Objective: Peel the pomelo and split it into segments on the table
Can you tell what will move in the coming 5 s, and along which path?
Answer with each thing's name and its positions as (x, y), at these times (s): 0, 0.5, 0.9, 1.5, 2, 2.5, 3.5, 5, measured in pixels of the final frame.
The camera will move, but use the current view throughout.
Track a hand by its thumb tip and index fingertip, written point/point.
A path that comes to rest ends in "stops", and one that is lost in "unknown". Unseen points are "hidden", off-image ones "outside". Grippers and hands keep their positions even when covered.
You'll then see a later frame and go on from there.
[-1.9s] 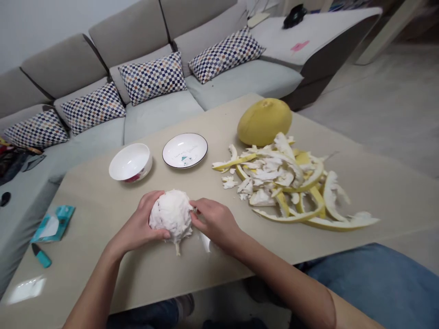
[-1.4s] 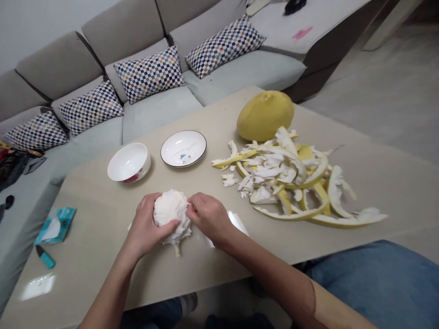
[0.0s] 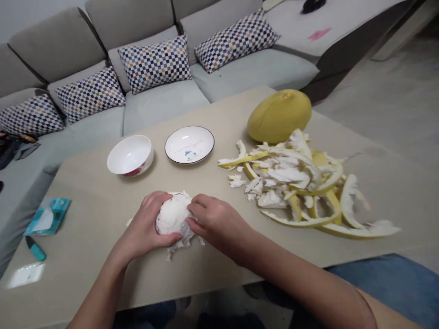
left hand: (177, 232)/(174, 199) (181, 232)/(179, 200) (182, 232)/(181, 200) (178, 234)/(176, 201) (180, 238)/(179, 203) (183, 239)/(181, 204) (176, 235)/(173, 201) (173, 239)/(170, 203)
right hand: (190, 217)/(192, 216) (196, 214)/(189, 210) (195, 209)/(193, 214) (291, 161)/(285, 158) (191, 216)/(187, 212) (191, 210)/(189, 211) (231, 197)/(219, 194) (302, 175)/(282, 162)

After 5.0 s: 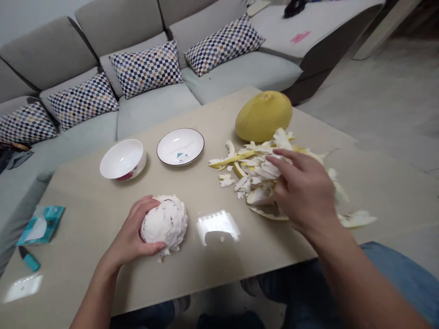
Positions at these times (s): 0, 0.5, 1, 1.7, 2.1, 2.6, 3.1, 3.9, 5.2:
peeled white pomelo: (165, 224) (164, 222) (164, 224) (164, 224) (170, 224) (169, 225) (168, 225) (169, 216) (169, 214)
left hand: (164, 241)/(161, 206) (167, 240)/(162, 205) (167, 243)/(161, 207) (165, 242)/(160, 206) (170, 237)/(165, 204) (171, 238)/(167, 205) (168, 232)/(167, 203) (163, 201)/(164, 190) (164, 200)/(165, 189)
right hand: (281, 173)/(263, 161) (182, 222)/(179, 223) (186, 221)/(181, 224) (215, 188)/(208, 189) (265, 178)/(256, 173) (188, 210)/(185, 217) (237, 183)/(227, 182) (214, 215)/(204, 208) (189, 226)/(183, 217)

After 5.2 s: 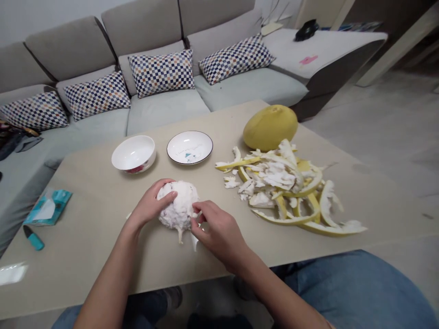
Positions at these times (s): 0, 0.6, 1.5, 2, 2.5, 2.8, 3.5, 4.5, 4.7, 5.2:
left hand: (176, 192)/(175, 183) (177, 193)/(175, 183) (177, 194)/(175, 184) (175, 194)/(174, 185) (175, 192)/(173, 183) (176, 194)/(175, 184) (179, 194)/(177, 183) (185, 205)/(179, 181) (187, 206)/(181, 183) (178, 205)/(174, 181)
right hand: (197, 217)/(192, 209) (197, 210)/(192, 207) (194, 205)/(189, 203) (274, 162)/(266, 153) (195, 220)/(193, 214) (199, 216)/(195, 215) (201, 211)/(197, 209) (199, 209)/(195, 202) (200, 203)/(196, 205) (271, 177)/(258, 170)

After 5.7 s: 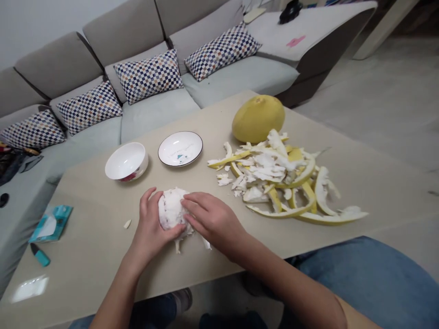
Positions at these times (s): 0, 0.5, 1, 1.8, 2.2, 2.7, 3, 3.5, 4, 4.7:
left hand: (179, 221)/(164, 194) (180, 220)/(167, 192) (179, 221)/(169, 193) (180, 221)/(170, 193) (179, 223)/(168, 194) (179, 224)/(167, 194) (178, 224)/(168, 194) (174, 231)/(165, 197) (177, 227)/(167, 193) (176, 226)/(169, 194)
right hand: (188, 212)/(180, 203) (183, 209)/(179, 208) (183, 206)/(181, 208) (182, 199)/(181, 202) (184, 204)/(183, 203) (185, 195)/(181, 196) (183, 203)/(179, 203) (242, 159)/(229, 152) (187, 215)/(182, 210) (190, 205)/(185, 209)

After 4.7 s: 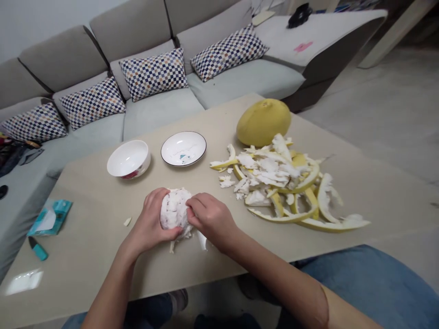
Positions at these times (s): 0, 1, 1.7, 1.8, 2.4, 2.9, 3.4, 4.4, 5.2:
peeled white pomelo: (178, 214) (174, 215) (174, 218) (173, 216) (177, 211) (179, 210) (183, 206) stops
left hand: (178, 226)/(172, 193) (175, 231)/(166, 195) (168, 236)/(172, 200) (169, 232)/(171, 197) (176, 228)/(170, 188) (181, 226)/(174, 189) (185, 218)/(175, 185) (187, 222)/(181, 188) (184, 223)/(177, 188)
right hand: (193, 206)/(188, 209) (287, 167)/(270, 164) (190, 214)/(183, 207) (189, 209)/(182, 203) (188, 218)/(188, 216) (193, 215)/(193, 214) (200, 205)/(200, 212) (202, 203)/(199, 201) (192, 196)/(191, 201)

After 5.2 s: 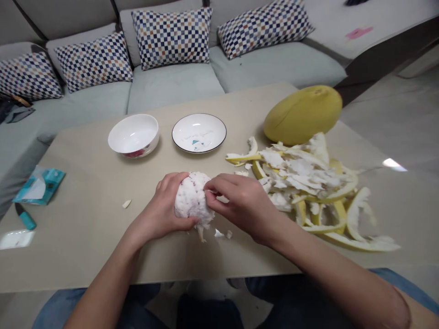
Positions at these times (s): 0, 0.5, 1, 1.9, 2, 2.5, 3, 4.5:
peeled white pomelo: (195, 199) (196, 201) (195, 205) (183, 210) (181, 213) (175, 219) (180, 218) (181, 217)
left hand: (195, 218)/(192, 176) (195, 221)/(192, 179) (194, 227)/(191, 183) (185, 237)/(168, 188) (181, 240)/(165, 188) (180, 237)/(167, 188) (189, 243)/(167, 192) (194, 240)/(170, 195)
right hand: (211, 189)/(209, 194) (217, 200)/(212, 205) (221, 187)/(218, 189) (201, 194)/(198, 180) (200, 195)/(197, 182) (200, 213)/(188, 198) (189, 227)/(181, 219) (176, 210)/(180, 213)

